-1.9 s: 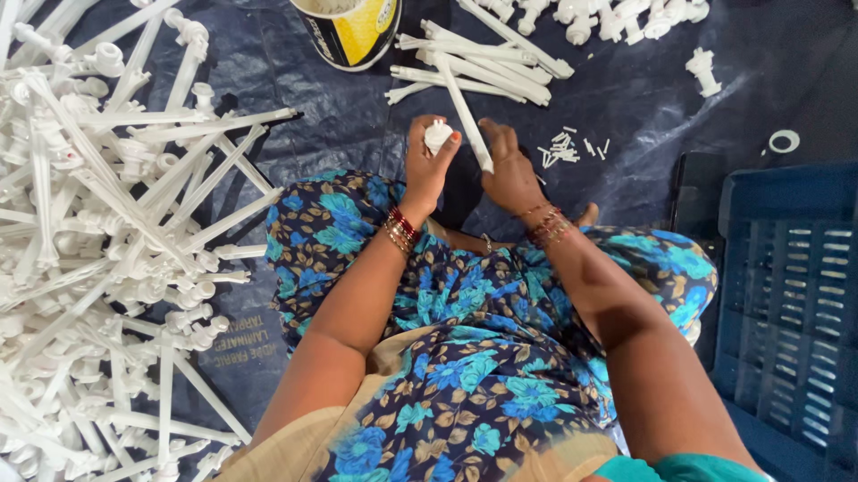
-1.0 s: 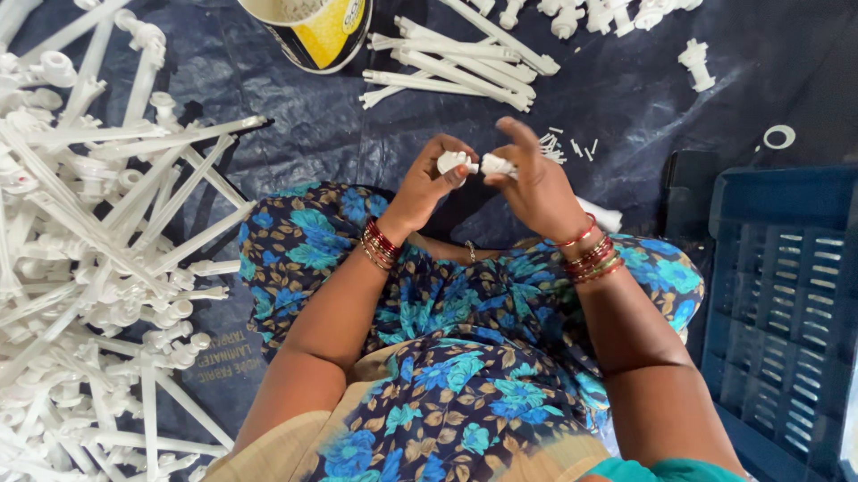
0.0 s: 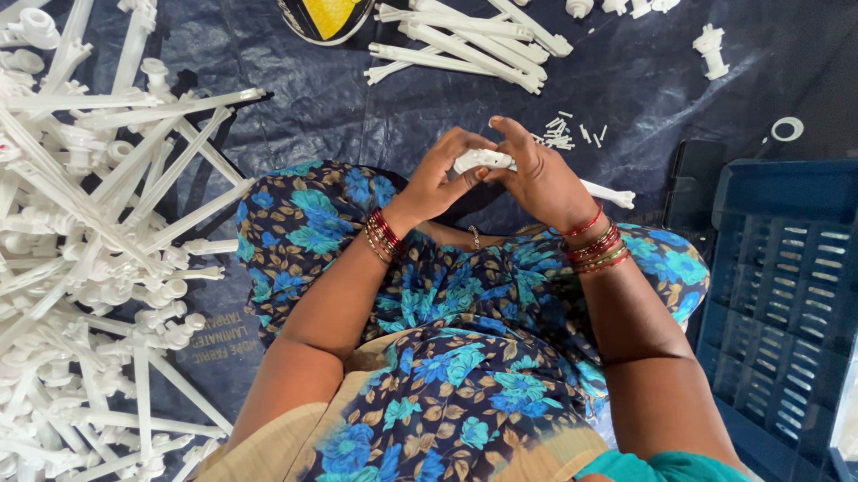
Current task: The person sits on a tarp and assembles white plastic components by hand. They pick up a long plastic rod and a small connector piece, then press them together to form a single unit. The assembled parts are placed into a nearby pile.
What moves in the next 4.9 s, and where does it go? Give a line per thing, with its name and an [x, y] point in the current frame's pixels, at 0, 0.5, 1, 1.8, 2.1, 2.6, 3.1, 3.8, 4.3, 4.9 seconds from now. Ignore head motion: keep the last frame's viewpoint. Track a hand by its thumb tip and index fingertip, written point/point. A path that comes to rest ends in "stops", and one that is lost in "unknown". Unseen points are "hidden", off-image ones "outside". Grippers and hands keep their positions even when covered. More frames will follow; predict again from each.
long white plastic rod: [560, 179] [560, 181] [561, 182] [561, 183] [574, 177] [584, 178] [560, 130] [509, 63] [546, 57] [579, 76]
small white plastic connector: [471, 161] [472, 162] [473, 164] [477, 165] [478, 169] [484, 171] [456, 149] [440, 145] [453, 152] [465, 159]
left hand: [487, 174]/[493, 148] [490, 174]/[496, 148] [488, 174]/[495, 152] [490, 175]/[498, 153] [489, 179]/[497, 160] [491, 179]/[496, 161] [461, 136]/[465, 138] [423, 123]/[431, 120] [440, 132]/[446, 132] [452, 134]/[463, 140]
right hand: [493, 176]/[498, 119] [498, 178]/[504, 119] [495, 179]/[505, 126] [497, 177]/[507, 126] [498, 177]/[500, 121] [496, 180]/[496, 121] [510, 147]/[544, 81] [533, 139]/[535, 122] [459, 150]/[477, 130] [492, 137]/[513, 119]

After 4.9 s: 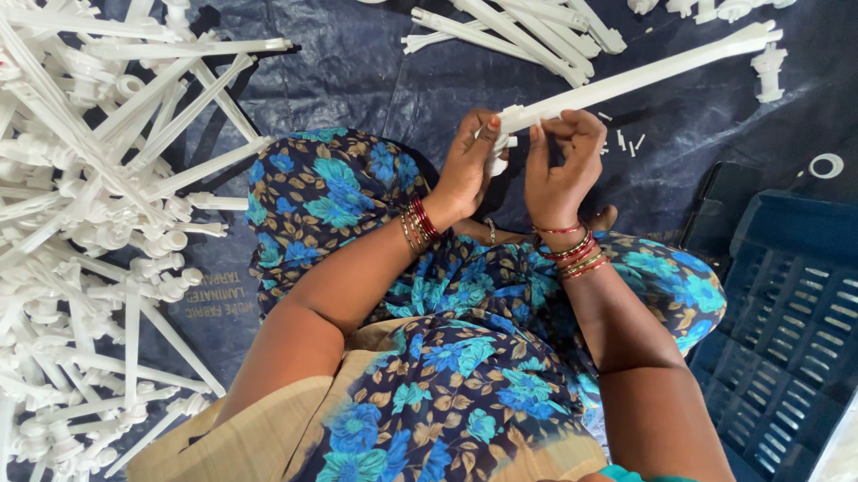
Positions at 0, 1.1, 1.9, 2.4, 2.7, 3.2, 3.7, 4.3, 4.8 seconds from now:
long white plastic rod: [641, 76] [624, 70] [610, 69] [587, 115] [594, 145] [592, 176] [596, 176] [601, 155] [602, 169]
small white plastic connector: [501, 147] [495, 142] [500, 135] [500, 130] [500, 127] [500, 131] [501, 134] [512, 116] [511, 126]
tiny white plastic pin: [539, 126] [510, 138] hidden hidden hidden hidden hidden hidden hidden
left hand: [493, 120]/[502, 127] [490, 124]/[500, 133] [498, 134]/[505, 129] [490, 117]/[497, 119] [495, 110]/[499, 112] [517, 137]/[511, 117] [522, 141]/[510, 120] [514, 126]/[513, 106] [518, 138]/[513, 114]
right hand: [537, 128]/[564, 113] [507, 140]/[535, 117] [513, 138]/[550, 120] [501, 144]/[533, 115] [494, 150]/[522, 104] [512, 143]/[530, 96] [516, 135]/[533, 95] [520, 135]/[536, 74] [513, 139]/[525, 83]

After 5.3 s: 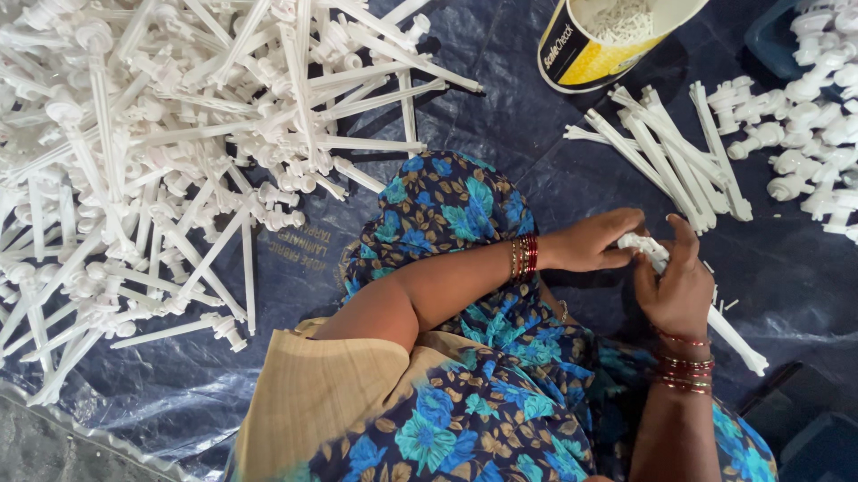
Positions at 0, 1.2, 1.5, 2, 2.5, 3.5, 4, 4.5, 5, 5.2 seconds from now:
long white plastic rod: hidden hidden [702, 156] [746, 111] [701, 174] [602, 209] [594, 259] [611, 267] [628, 265] [622, 261]
small white plastic connector: hidden hidden hidden hidden [626, 212] [586, 235] [576, 280] [594, 290] [609, 288] [605, 289]
left hand: [634, 256]/[642, 234] [610, 176]/[601, 152] [604, 170]/[599, 154] [604, 177]/[602, 162] [623, 182]/[638, 201] [614, 213]/[609, 210] [604, 255]/[598, 250] [627, 267]/[626, 259] [640, 267]/[641, 253] [638, 269]/[641, 259]
right hand: [642, 254]/[677, 217] [697, 222]/[730, 194] [723, 215]/[740, 184] [741, 148]/[835, 142] [642, 227]/[689, 215] [724, 382]/[705, 373] outside outside outside outside

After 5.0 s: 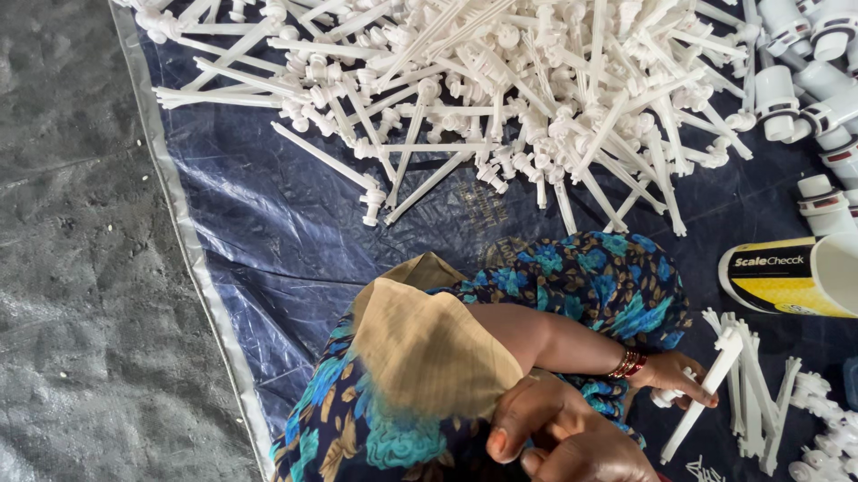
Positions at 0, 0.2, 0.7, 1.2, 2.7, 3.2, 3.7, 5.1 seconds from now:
long white plastic rod: [702, 396] [704, 390] [700, 386] [746, 394] [793, 419] [797, 481] outside outside
small white plastic connector: [668, 395] [666, 393] [664, 390] [714, 397] [716, 395] [739, 397] [745, 398] [746, 411]
left hand: [720, 407]/[716, 397] [718, 407]/[714, 402] [721, 399]/[716, 394] [753, 398]/[760, 400] [714, 414]/[732, 413] [736, 422]/[749, 406] [744, 418]/[755, 406] [743, 425]/[758, 420]
right hand: [565, 476]/outside [595, 410]/[593, 406] [777, 355]/[797, 360] [681, 366]/[707, 376] [783, 410]/[802, 420] [809, 460]/[810, 460] [774, 446]/[791, 448] [755, 440]/[774, 438]

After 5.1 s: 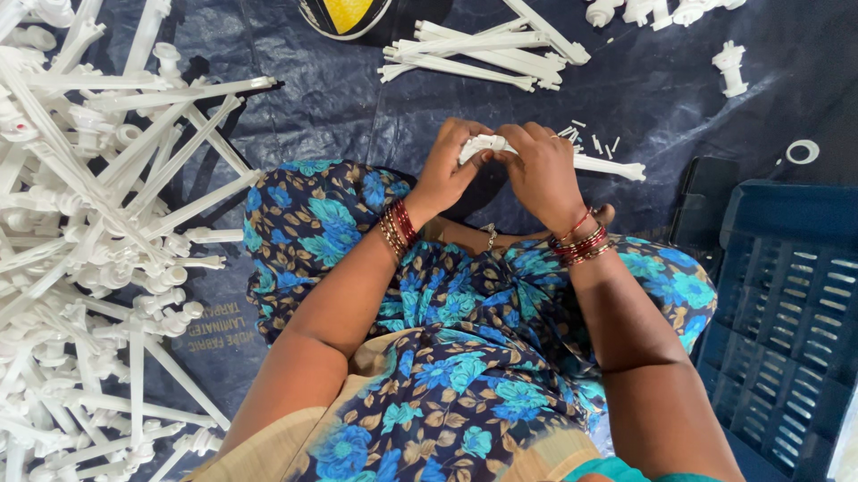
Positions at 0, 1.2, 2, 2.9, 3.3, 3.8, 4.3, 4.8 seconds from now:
long white plastic rod: [568, 159] [570, 160] [560, 157] [571, 129] [535, 84] [529, 72] [540, 79] [559, 83]
small white plastic connector: [475, 147] [476, 152] [475, 147] [480, 148] [457, 153] [456, 155] [461, 162] [464, 159]
tiny white plastic pin: hidden hidden hidden hidden hidden [521, 109] [467, 148] hidden
left hand: [489, 153]/[486, 134] [486, 159]/[482, 141] [486, 153]/[480, 140] [474, 141]/[472, 143] [451, 125]/[454, 135] [446, 127]/[452, 129] [452, 135]/[460, 135] [455, 138]/[462, 145]
right hand: [500, 155]/[499, 134] [503, 157]/[497, 142] [498, 150]/[491, 133] [509, 149]/[511, 114] [555, 142]/[561, 140] [527, 115]/[526, 106] [467, 150]/[473, 148] [472, 152]/[474, 158]

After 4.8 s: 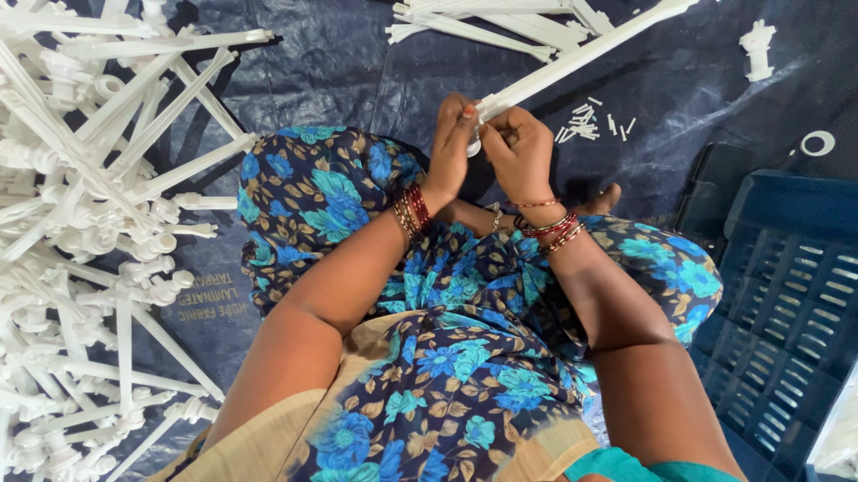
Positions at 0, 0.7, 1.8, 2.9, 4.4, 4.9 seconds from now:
long white plastic rod: [587, 52] [554, 54] [589, 66] [572, 146] [553, 99] [131, 135]
small white plastic connector: [476, 131] [476, 125] [482, 117] [488, 122] [451, 97] hidden
left hand: [469, 108]/[475, 116] [474, 121]/[478, 112] [483, 110]/[486, 103] [488, 117]/[484, 115] [459, 99]/[453, 79] [435, 90]/[441, 88]
right hand: [485, 125]/[487, 131] [492, 127]/[492, 135] [484, 129]/[498, 122] [487, 135]/[506, 125] [545, 111]/[563, 91] [490, 24]/[491, 5]

